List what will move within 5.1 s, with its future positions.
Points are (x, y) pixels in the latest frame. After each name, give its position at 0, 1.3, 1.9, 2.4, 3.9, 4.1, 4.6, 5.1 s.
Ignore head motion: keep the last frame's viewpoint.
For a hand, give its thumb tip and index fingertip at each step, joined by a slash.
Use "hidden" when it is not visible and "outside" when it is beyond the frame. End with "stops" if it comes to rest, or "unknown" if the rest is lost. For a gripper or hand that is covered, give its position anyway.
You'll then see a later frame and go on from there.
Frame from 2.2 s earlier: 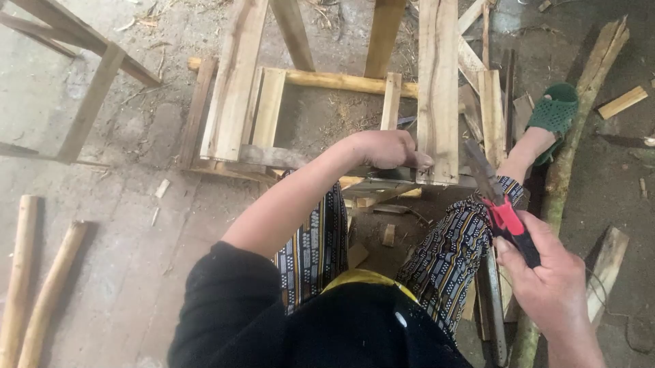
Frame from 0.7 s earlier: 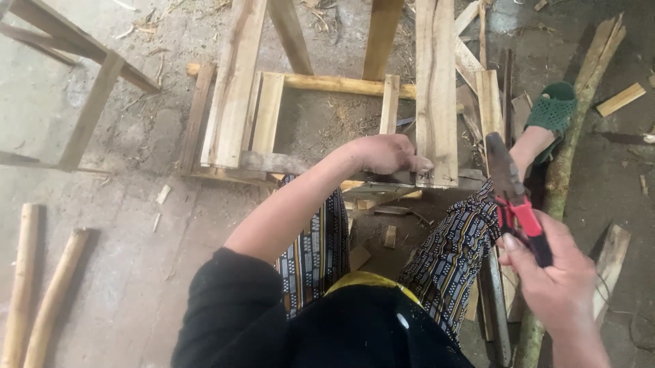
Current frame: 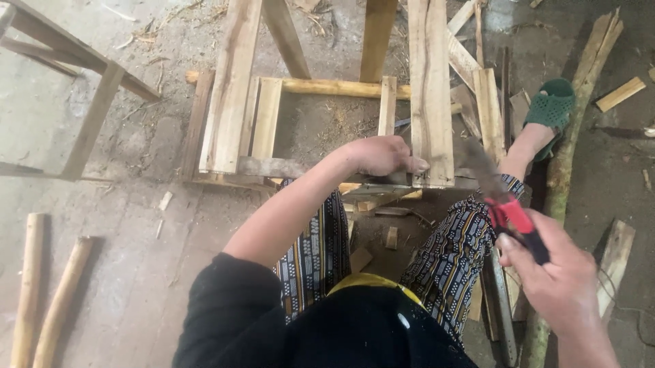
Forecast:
pliers with red and black handles: (503, 208) (476, 214) (461, 208) (474, 205) (474, 207) (458, 211) (471, 206) (487, 207)
left hand: (426, 166)/(395, 182) (421, 162)/(389, 177) (418, 162)/(398, 176) (412, 164)/(400, 184) (394, 169)/(387, 172) (410, 168)/(390, 178) (418, 170)/(395, 183) (418, 169)/(387, 177)
right hand: (505, 246)/(511, 210) (476, 251)/(486, 217) (471, 240)/(475, 207) (480, 243)/(490, 203) (477, 245)/(487, 211) (467, 242)/(468, 210) (480, 242)/(488, 203) (483, 242)/(494, 206)

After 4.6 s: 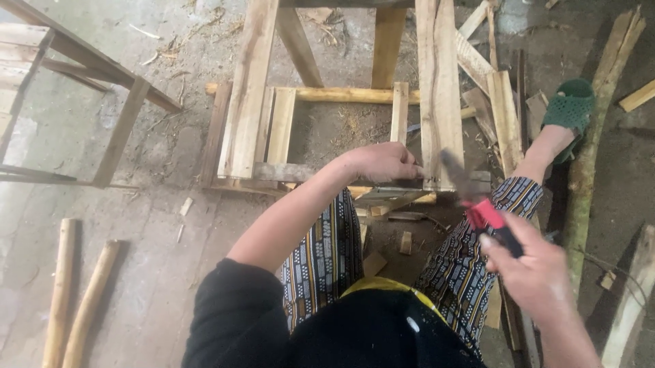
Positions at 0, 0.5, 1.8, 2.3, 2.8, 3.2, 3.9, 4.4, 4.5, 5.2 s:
pliers with red and black handles: (480, 209) (493, 209) (517, 210) (502, 212) (510, 211) (511, 209) (507, 212) (537, 221) (542, 233) (512, 224)
left hand: (425, 174)/(403, 188) (425, 173)/(394, 182) (425, 160)/(416, 176) (433, 163)/(416, 183) (436, 173)/(403, 183) (436, 176)/(405, 184) (438, 175)/(407, 184) (443, 173)/(407, 168) (437, 156)/(418, 139) (439, 201)/(444, 209)
right hand: (490, 245)/(497, 205) (491, 245)/(501, 207) (515, 248)/(527, 211) (508, 251)/(517, 208) (509, 248)/(519, 210) (510, 244)/(522, 207) (511, 247)/(520, 208) (531, 257)/(542, 226) (534, 267)/(540, 242) (508, 261)/(519, 224)

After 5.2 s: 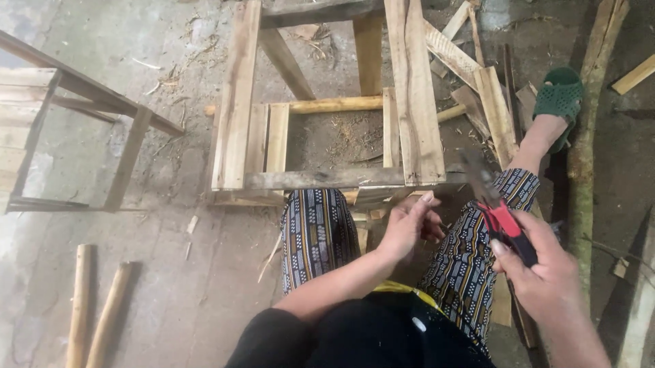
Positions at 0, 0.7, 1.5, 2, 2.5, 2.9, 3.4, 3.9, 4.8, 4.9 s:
pliers with red and black handles: (497, 213) (486, 204) (568, 235) (534, 275) (487, 213) (482, 210) (501, 207) (479, 214) (469, 212) (474, 212)
left hand: (427, 196)/(434, 205) (426, 184)/(443, 200) (441, 208)/(439, 199) (443, 194)/(448, 172) (432, 189)/(426, 153) (434, 192)/(428, 158) (436, 192)/(429, 158) (433, 192)/(427, 159) (422, 188)/(418, 155) (423, 189)/(416, 156)
right hand: (497, 250)/(504, 212) (495, 237)/(498, 195) (557, 268)/(566, 244) (530, 300)/(537, 286) (503, 247)/(498, 207) (503, 243)/(505, 205) (510, 242)/(515, 202) (494, 239)/(501, 213) (483, 247)/(482, 213) (484, 244)/(485, 210)

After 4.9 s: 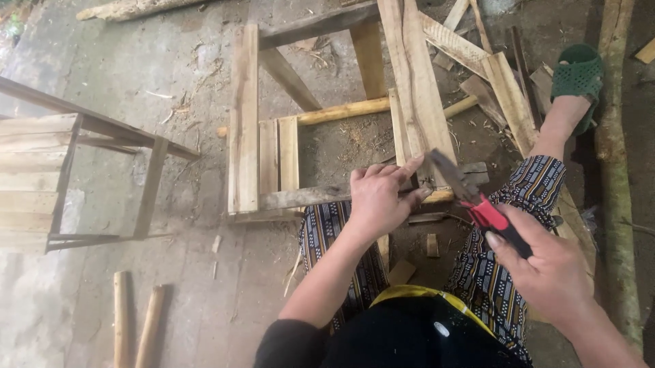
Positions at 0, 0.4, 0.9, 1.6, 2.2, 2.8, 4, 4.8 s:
pliers with red and black handles: (482, 210) (489, 208) (472, 210) (470, 213) (489, 210) (473, 211) (541, 304) (508, 311)
left hand: (426, 190)/(417, 156) (429, 191)/(416, 152) (426, 189)/(415, 158) (424, 191)/(413, 156) (430, 194)/(413, 153) (425, 190)/(417, 154) (447, 198)/(451, 169) (441, 208)/(445, 172)
right hand: (495, 242)/(493, 206) (501, 241)/(502, 207) (490, 239)/(485, 208) (487, 243)/(486, 212) (495, 241)/(498, 202) (487, 243)/(485, 211) (536, 320)/(546, 317) (509, 313)/(527, 312)

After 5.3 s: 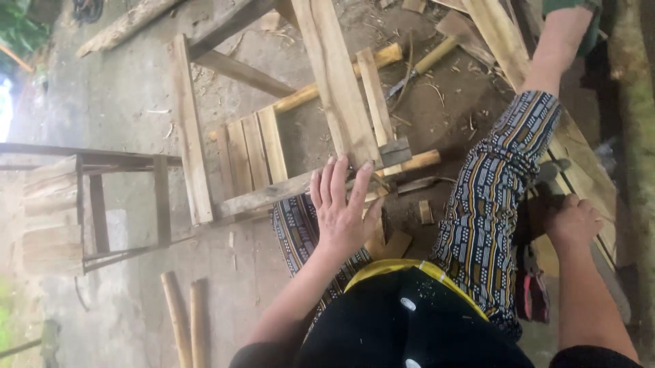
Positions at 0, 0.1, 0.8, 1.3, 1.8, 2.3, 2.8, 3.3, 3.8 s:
hammer with dark wooden handle: (585, 237) (583, 234) (543, 250) (586, 187) (435, 185) (430, 178) (422, 182) (432, 182) (426, 189)
left hand: (380, 193)/(369, 164) (378, 192)/(367, 164) (372, 190)/(363, 167) (354, 184)/(335, 168) (357, 180)/(347, 135) (359, 186)/(347, 139) (360, 187)/(340, 140) (356, 187)/(341, 142) (362, 185)/(348, 140)
right hand: (557, 205)/(570, 203) (554, 199)/(568, 201) (542, 218)/(541, 216) (583, 200)/(572, 194) (435, 209)/(441, 169) (435, 201)/(433, 154) (428, 210)/(428, 158) (437, 206)/(435, 157) (433, 204)/(430, 168)

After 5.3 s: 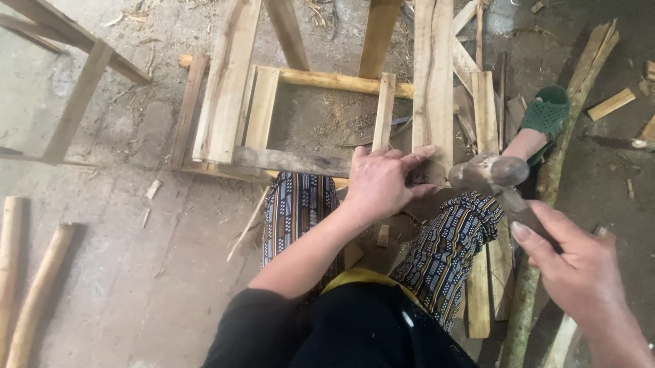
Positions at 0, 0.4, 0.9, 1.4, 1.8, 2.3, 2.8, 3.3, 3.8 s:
hammer with dark wooden handle: (524, 218) (520, 220) (520, 219) (520, 221) (542, 227) (500, 219) (503, 219) (511, 219) (512, 219)
right hand: (523, 235)/(528, 203) (518, 233)/(524, 202) (519, 235)/(520, 205) (516, 235)/(531, 205) (533, 240)/(538, 204) (492, 235)/(495, 202) (498, 232)/(503, 201) (508, 234)/(513, 201) (510, 236)/(515, 202)

